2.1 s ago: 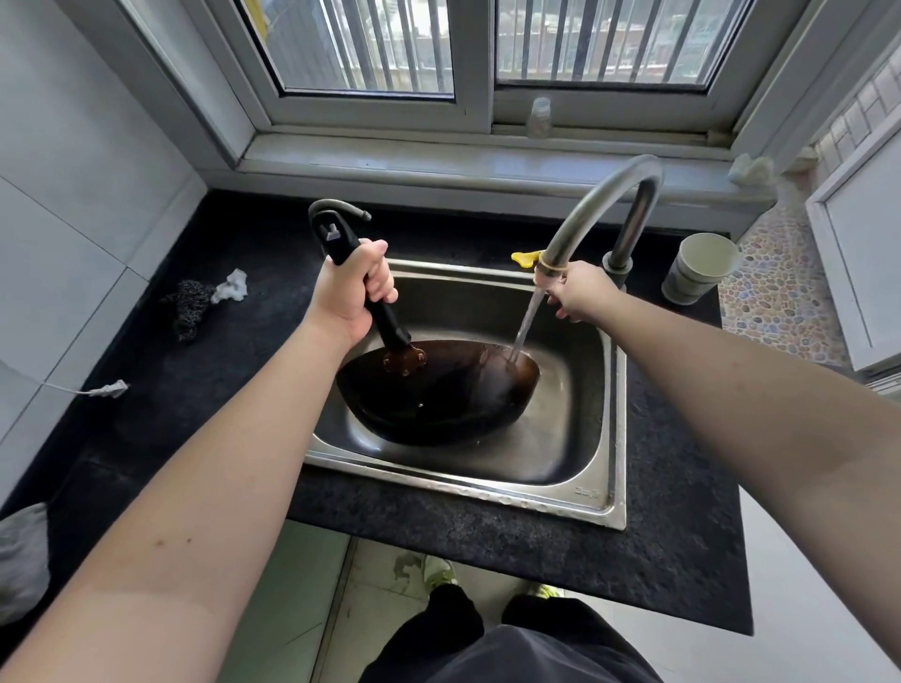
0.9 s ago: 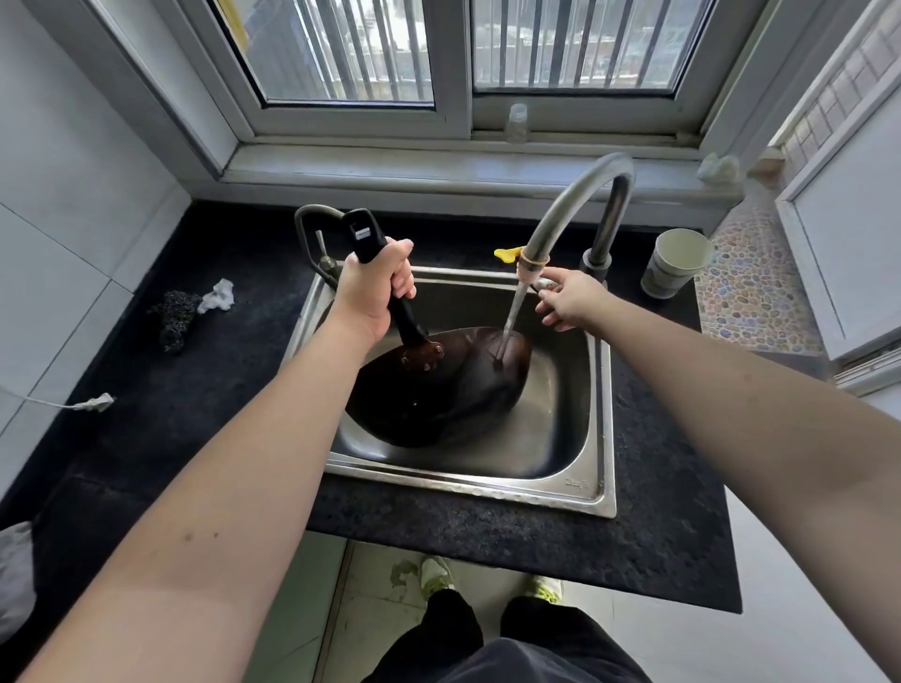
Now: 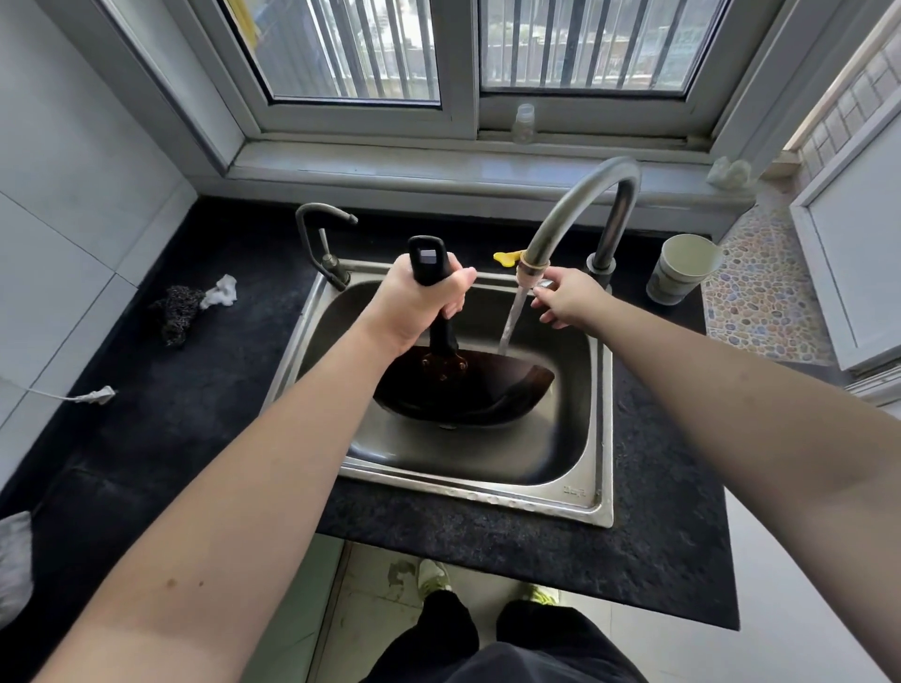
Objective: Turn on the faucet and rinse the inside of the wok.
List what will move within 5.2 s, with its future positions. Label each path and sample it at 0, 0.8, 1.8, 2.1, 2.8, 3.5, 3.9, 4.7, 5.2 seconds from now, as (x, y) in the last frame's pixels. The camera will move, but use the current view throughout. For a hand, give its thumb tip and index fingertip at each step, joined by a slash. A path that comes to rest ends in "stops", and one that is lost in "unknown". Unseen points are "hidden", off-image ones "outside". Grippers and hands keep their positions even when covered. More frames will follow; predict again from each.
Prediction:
dark wok with black handle: (460, 384) (474, 380) (466, 400) (463, 407) (472, 411) (468, 417) (448, 437) (399, 412) (388, 390)
left hand: (470, 276)/(451, 299) (479, 419)/(465, 420) (406, 459)/(435, 477) (420, 469)/(444, 504) (468, 497)/(466, 521) (474, 509)/(463, 523) (455, 487)/(439, 503) (393, 495)/(387, 521) (334, 460)/(320, 508)
right hand: (536, 288)/(529, 274) (528, 281)/(525, 276) (525, 279)/(522, 279) (526, 279)/(522, 280) (530, 299)/(530, 271) (519, 453)/(521, 490) (465, 472)/(427, 515) (372, 461)/(363, 510) (320, 421)/(291, 454)

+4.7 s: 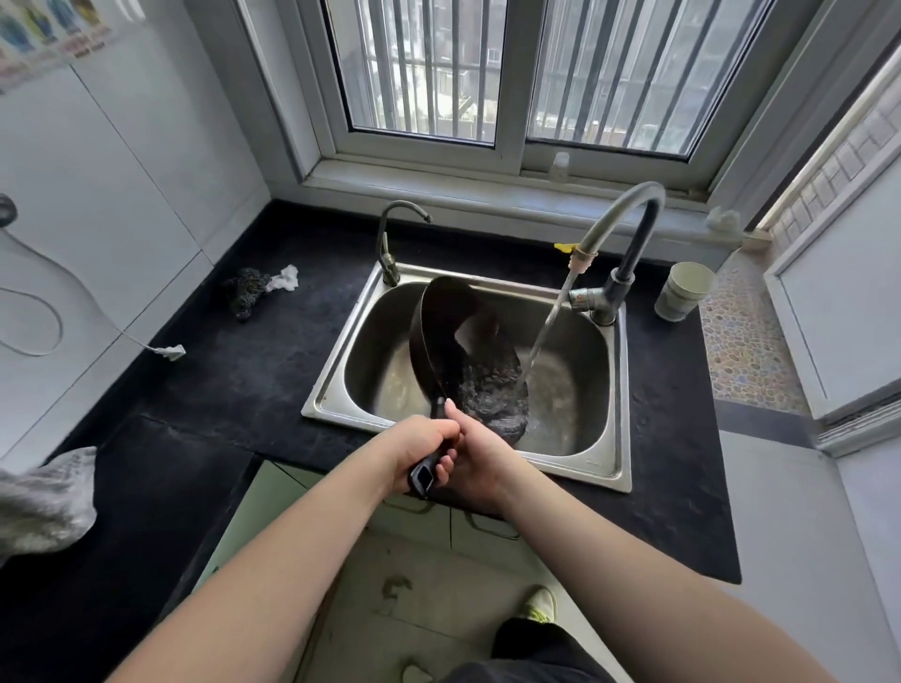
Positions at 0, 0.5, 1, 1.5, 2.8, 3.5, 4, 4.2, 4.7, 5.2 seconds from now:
dark wok with black handle: (470, 360) (474, 332) (476, 385) (482, 423) (495, 429) (562, 426) (604, 418) (614, 411) (635, 411) (601, 425)
left hand: (457, 432)/(458, 446) (422, 387)/(416, 416) (392, 439)/(395, 440) (401, 521)/(401, 504) (468, 605)/(466, 550) (557, 619)/(547, 587) (591, 611)/(580, 573) (590, 597)/(579, 552) (583, 597)/(581, 569) (571, 602)/(566, 566)
right hand: (442, 402)/(434, 440) (412, 356)/(384, 383) (392, 395)/(362, 411) (387, 488)/(377, 497) (438, 510)/(448, 534) (502, 529)/(517, 551) (532, 515)/(550, 539) (535, 500)/(553, 527) (534, 491)/(548, 516) (517, 503)/(533, 529)

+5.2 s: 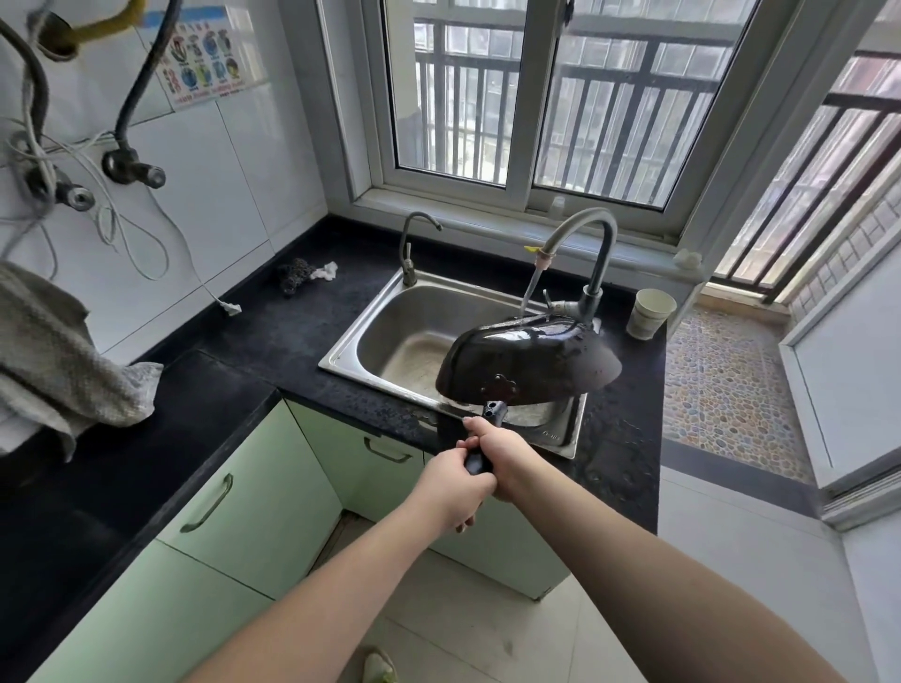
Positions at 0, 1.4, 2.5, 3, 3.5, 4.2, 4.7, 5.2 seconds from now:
dark wok with black handle: (528, 362) (455, 337) (487, 313) (491, 317) (491, 315) (498, 322) (494, 328) (480, 310)
left hand: (484, 480)/(488, 463) (435, 387)/(431, 388) (465, 355)/(460, 353) (464, 361)/(457, 356) (466, 358)/(458, 356) (463, 365)/(461, 362) (462, 371)/(456, 369) (452, 332)/(448, 333)
right hand: (463, 422)/(470, 437) (421, 363)/(421, 373) (546, 287)/(542, 281) (550, 293)/(544, 299) (556, 291)/(546, 294) (562, 308)/(558, 308) (489, 360)/(483, 378) (447, 328)/(423, 327)

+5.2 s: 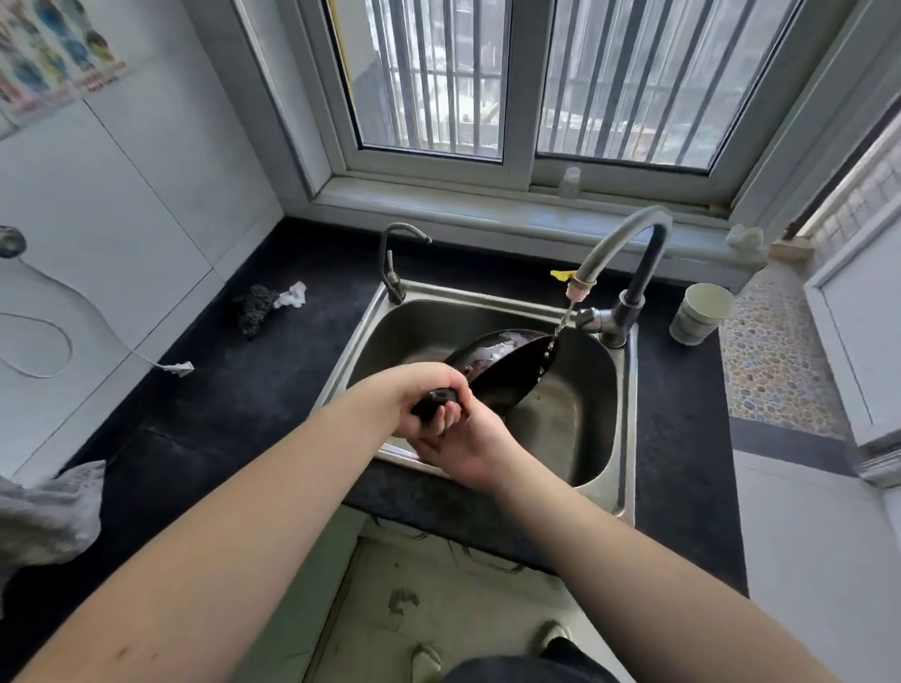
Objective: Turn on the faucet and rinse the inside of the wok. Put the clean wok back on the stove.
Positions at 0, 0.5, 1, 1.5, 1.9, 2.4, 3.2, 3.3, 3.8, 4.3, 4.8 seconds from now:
dark wok with black handle: (500, 366) (470, 364) (452, 398) (440, 406) (454, 407) (438, 400) (415, 392) (424, 388) (459, 317) (488, 298) (476, 257)
left hand: (466, 406)/(462, 411) (459, 390)/(456, 392) (447, 445)/(447, 449) (446, 509)/(451, 525) (450, 510)/(442, 528) (440, 552)/(433, 548) (411, 572)/(404, 612) (420, 576)/(414, 618) (440, 540)/(440, 555) (430, 527)/(417, 509) (439, 526)/(421, 504)
right hand: (457, 389)/(426, 395) (448, 381)/(422, 388) (417, 423)/(403, 438) (417, 472)/(410, 491) (423, 484)/(427, 498) (402, 501)/(422, 512) (368, 513)/(399, 528) (374, 514)/(407, 529) (394, 477)/(431, 490) (386, 455)/(409, 464) (389, 462)/(418, 460)

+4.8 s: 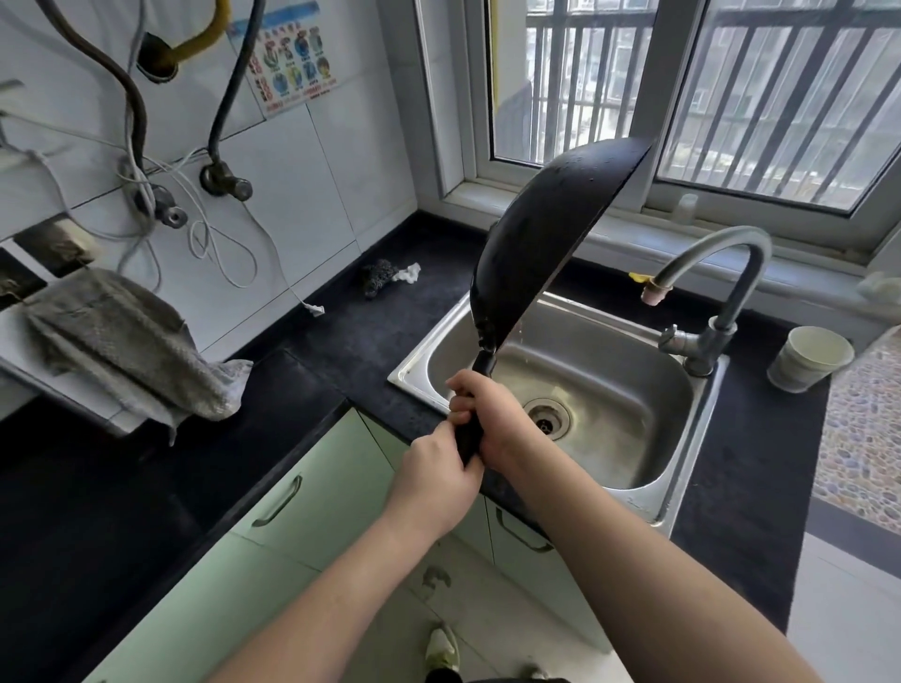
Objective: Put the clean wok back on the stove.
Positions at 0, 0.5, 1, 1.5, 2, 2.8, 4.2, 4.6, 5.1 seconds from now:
dark wok with black handle: (552, 237) (573, 250) (576, 261) (570, 280) (506, 291) (31, 551) outside hidden hidden
left hand: (474, 446)/(465, 429) (470, 460)/(453, 444) (489, 473)/(486, 471) (496, 468)/(490, 477) (458, 478)/(446, 496) outside outside outside unknown
right hand: (447, 387)/(470, 390) (445, 400)/(473, 405) (462, 411)/(485, 413) (467, 409)/(491, 411) (421, 407)/(447, 424) (35, 671)/outside outside outside unknown

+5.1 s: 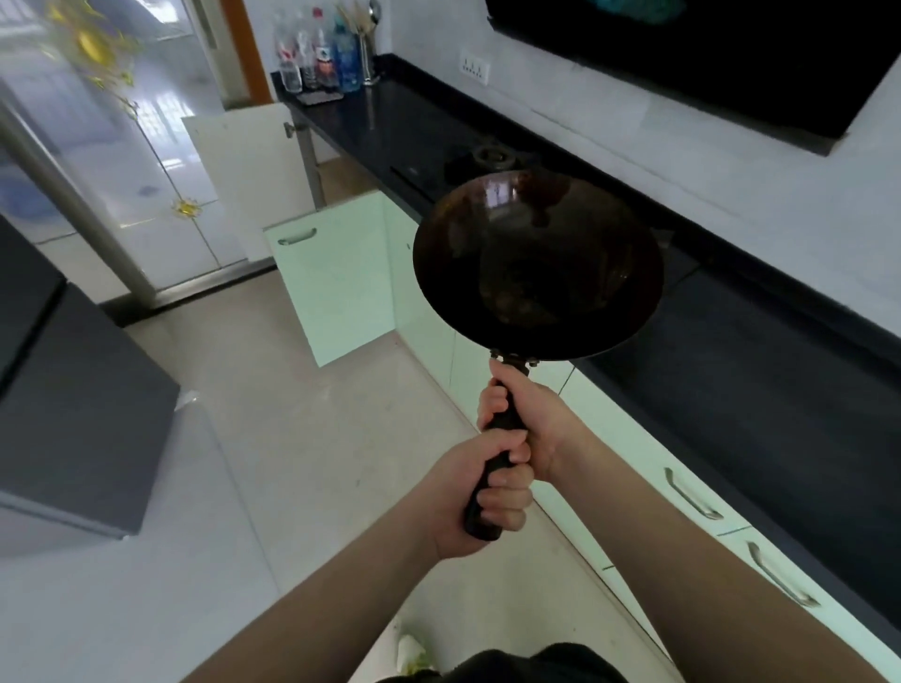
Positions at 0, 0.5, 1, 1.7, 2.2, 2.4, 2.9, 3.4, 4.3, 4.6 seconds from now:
dark wok with black handle: (538, 265) (422, 195) (392, 134) (270, 102) (267, 85) (295, 81) (329, 67) (335, 68) (382, 70) (400, 74)
left hand: (531, 439)/(518, 460) (427, 327)/(418, 343) (401, 233)/(396, 240) (278, 176)/(270, 186) (265, 150)/(256, 156) (284, 139)/(275, 142) (314, 117)/(303, 116) (303, 106)/(293, 107) (348, 105)/(339, 108) (362, 108)/(354, 108)
right hand: (486, 364)/(496, 390) (396, 280)/(403, 303) (367, 218)/(379, 223) (267, 178)/(271, 180) (262, 153)/(263, 155) (280, 141)/(284, 141) (311, 119)/(314, 120) (321, 117)/(316, 118) (359, 111)/(354, 108) (373, 112)/(368, 110)

